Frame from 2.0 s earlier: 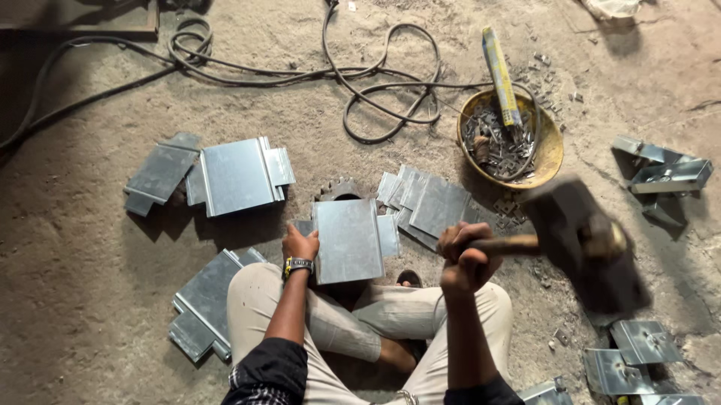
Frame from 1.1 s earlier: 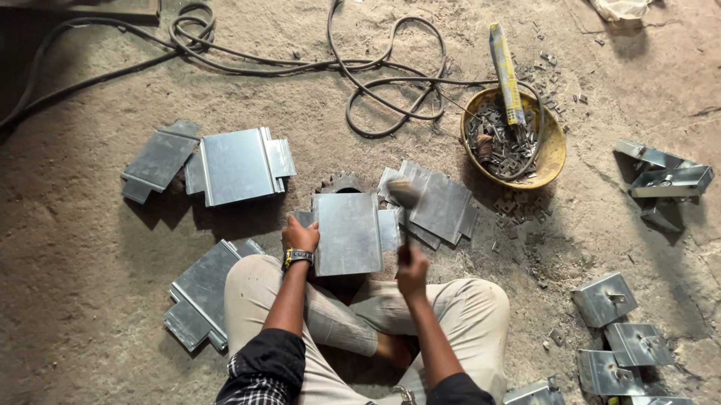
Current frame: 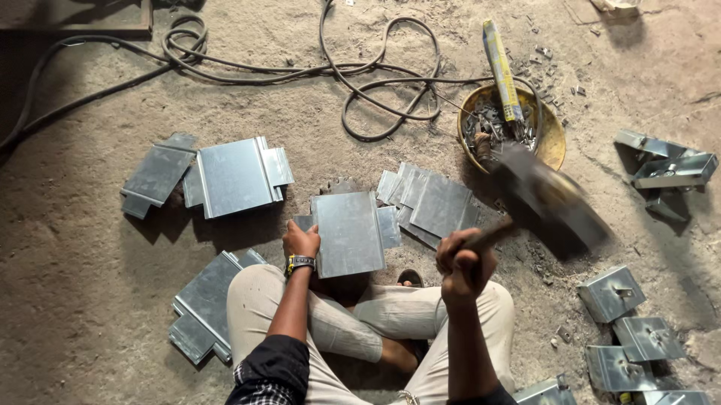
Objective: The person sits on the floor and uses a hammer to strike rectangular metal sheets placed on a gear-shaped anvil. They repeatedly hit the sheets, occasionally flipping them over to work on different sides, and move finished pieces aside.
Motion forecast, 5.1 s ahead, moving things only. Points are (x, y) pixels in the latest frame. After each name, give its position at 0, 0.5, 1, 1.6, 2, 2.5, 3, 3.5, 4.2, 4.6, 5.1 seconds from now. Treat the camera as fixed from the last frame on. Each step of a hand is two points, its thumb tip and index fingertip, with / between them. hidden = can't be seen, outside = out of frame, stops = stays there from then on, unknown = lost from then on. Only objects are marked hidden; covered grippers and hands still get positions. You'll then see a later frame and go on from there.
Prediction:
wooden-handled hammer: (530, 214) (459, 184) (403, 204) (389, 213) (549, 281) (441, 197) (393, 201) (386, 218) (385, 215) (544, 247) (431, 201)
tabbed rectangular metal sheet: (347, 234) (346, 233) (347, 231) (346, 227) (347, 226) (347, 223) (344, 222) (343, 220) (343, 217) stops
left hand: (316, 227)/(295, 225) (315, 224)/(297, 225) (314, 224)/(297, 225) (313, 218)/(293, 217) (315, 217)/(295, 214) (313, 217)/(295, 218) (311, 214)/(292, 214) (311, 213)/(292, 214) stops
right hand: (470, 261)/(450, 255) (438, 240)/(431, 247) (407, 246)/(400, 260) (398, 248)/(394, 258) (471, 283)/(456, 265) (437, 254)/(423, 262) (401, 244)/(395, 256) (397, 250)/(393, 260) (396, 241)/(395, 253) (471, 269)/(452, 259) (431, 253)/(420, 263)

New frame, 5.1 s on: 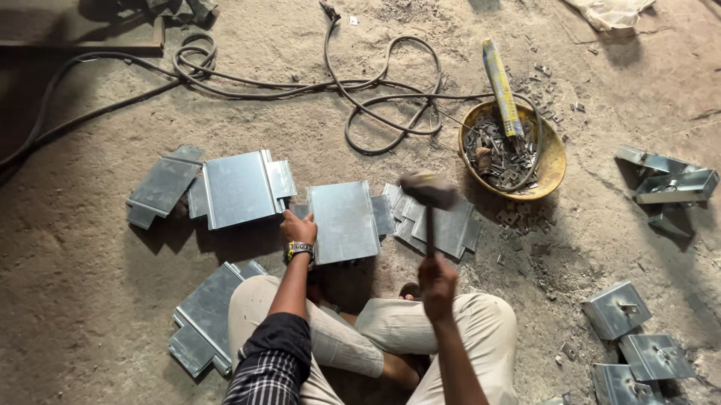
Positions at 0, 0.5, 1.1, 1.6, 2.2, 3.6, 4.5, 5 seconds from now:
wooden-handled hammer: (429, 206) (385, 220) (406, 218) (555, 270) (567, 243) (543, 256) (384, 229) (474, 242)
tabbed rectangular metal sheet: (342, 222) (341, 217) (342, 217) (341, 215) (341, 212) stops
left hand: (311, 216)/(294, 218) (311, 210)/(294, 211) (311, 210)/(292, 209) (311, 207)/(292, 207) (308, 204)/(290, 205) stops
right hand: (430, 257)/(420, 268) (396, 256)/(391, 267) (402, 253)/(399, 261) (466, 280)/(449, 264) (478, 277)/(461, 262) (454, 273)/(438, 262) (397, 257)/(397, 273) (432, 263)/(422, 265)

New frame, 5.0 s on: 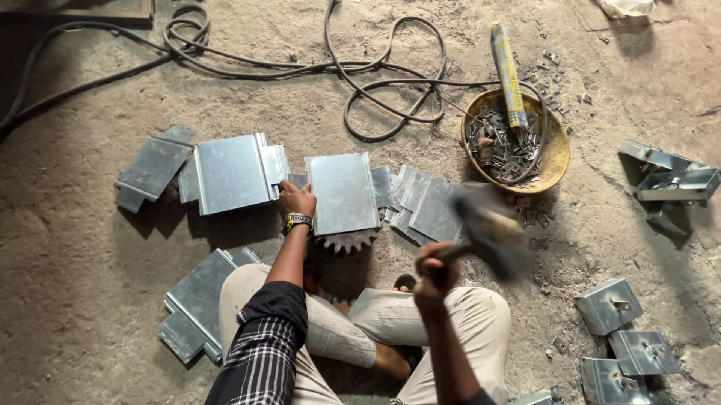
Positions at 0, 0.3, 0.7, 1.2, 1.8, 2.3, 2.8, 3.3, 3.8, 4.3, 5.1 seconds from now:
wooden-handled hammer: (479, 240) (410, 198) (442, 224) (546, 258) (499, 220) (430, 203) (400, 208) (390, 216) (396, 215) (387, 216) (403, 200)
tabbed rectangular metal sheet: (342, 194) (340, 188) (339, 187) (338, 187) (335, 183) (335, 184) (332, 182) (330, 180) (336, 192) (345, 222) (344, 242)
left hand: (309, 186)/(290, 187) (306, 181)/(286, 183) (306, 183)/(286, 185) (305, 180)/(285, 182) (303, 179)/(283, 181) (301, 178)/(282, 180) (299, 175)/(280, 177) (297, 175)/(278, 177) (303, 182)/(282, 181) (313, 213)/(293, 212) (311, 231)/(291, 231)
right hand: (435, 258)/(424, 259) (413, 251)/(403, 263) (418, 247)/(411, 256) (463, 284)/(445, 268) (447, 266)/(435, 260) (431, 264)/(417, 271) (408, 256)/(400, 271) (399, 260)/(393, 271) (402, 262)/(397, 271) (401, 263)/(395, 273) (398, 248)/(396, 249)

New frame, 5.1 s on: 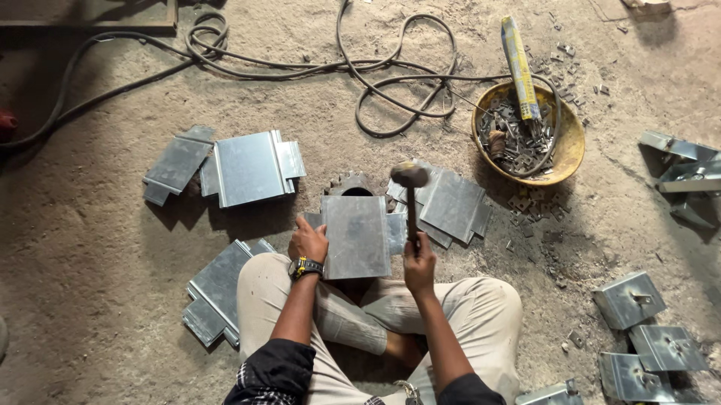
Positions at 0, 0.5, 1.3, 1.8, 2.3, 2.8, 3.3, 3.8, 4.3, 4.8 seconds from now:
wooden-handled hammer: (410, 194) (391, 209) (442, 194) (391, 214) (410, 211) (446, 208) (413, 200) (400, 206) stops
tabbed rectangular metal sheet: (355, 236) (353, 238) (339, 232) (335, 227) (335, 228) (332, 227) (334, 228) (335, 215) stops
left hand: (323, 226)/(304, 226) (321, 225)/(301, 224) (294, 215)/(282, 217) (303, 220)/(289, 220) (299, 219)/(287, 221) (294, 212)/(284, 213) (301, 213)/(281, 214) (301, 201)/(286, 196) stops
right hand: (405, 240)/(404, 242) (401, 246)/(401, 245) (433, 254)/(429, 253) (401, 255)/(402, 260) (404, 250)/(403, 261) (429, 257)/(426, 263) (416, 251)/(412, 263) (402, 240)/(401, 248) stops

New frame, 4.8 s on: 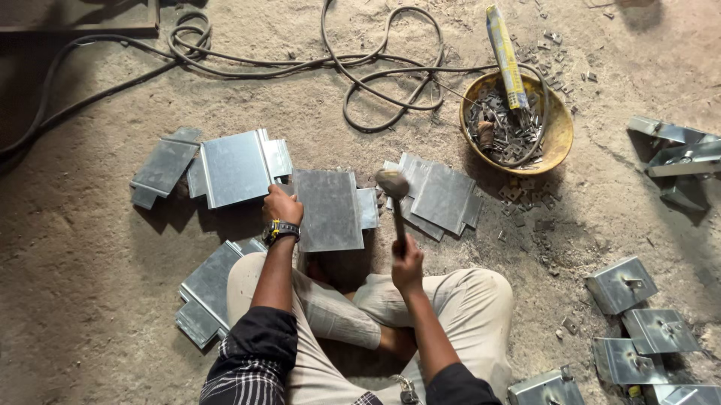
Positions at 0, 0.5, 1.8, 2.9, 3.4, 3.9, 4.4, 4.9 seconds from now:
wooden-handled hammer: (395, 200) (391, 196) (408, 195) (401, 199) (402, 207) (401, 206) (384, 211) (388, 212)
tabbed rectangular metal sheet: (328, 210) (327, 208) (327, 202) (327, 201) (326, 202) (323, 198) stops
left hand: (294, 197)/(277, 194) (294, 196)/(277, 193) (295, 189)/(278, 186) (293, 188)/(278, 185) (293, 188)/(277, 185) (289, 186)/(275, 183) stops
right hand: (395, 235)/(394, 239) (396, 234)/(392, 239) (412, 244)/(408, 249) (403, 242)/(399, 245) (405, 246)/(397, 249) (402, 245)/(397, 251) (397, 248)/(393, 250) (399, 253)/(395, 258)

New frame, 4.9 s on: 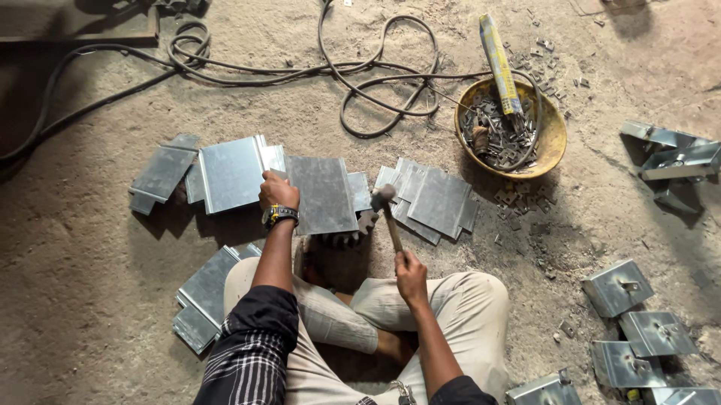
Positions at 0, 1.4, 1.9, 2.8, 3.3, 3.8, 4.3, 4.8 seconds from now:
wooden-handled hammer: (388, 211) (393, 197) (403, 196) (408, 201) (389, 215) (391, 209) (387, 198) (402, 213)
tabbed rectangular metal sheet: (321, 195) (323, 201) (327, 202) (327, 195) (326, 195) (327, 200) (329, 206) (330, 215)
left hand: (288, 183)/(272, 180) (290, 188)/(274, 185) (292, 187)/(276, 182) (296, 181)/(281, 178) (295, 182)/(281, 178) (296, 187)/(280, 182) (296, 190)/(278, 185) (292, 204)/(279, 201)
right hand: (399, 252)/(395, 257) (402, 244)/(396, 249) (407, 244)/(399, 246) (413, 251)/(405, 253) (405, 252)/(399, 258) (403, 251)/(399, 262) (400, 234)/(398, 238) (414, 248)/(410, 255)

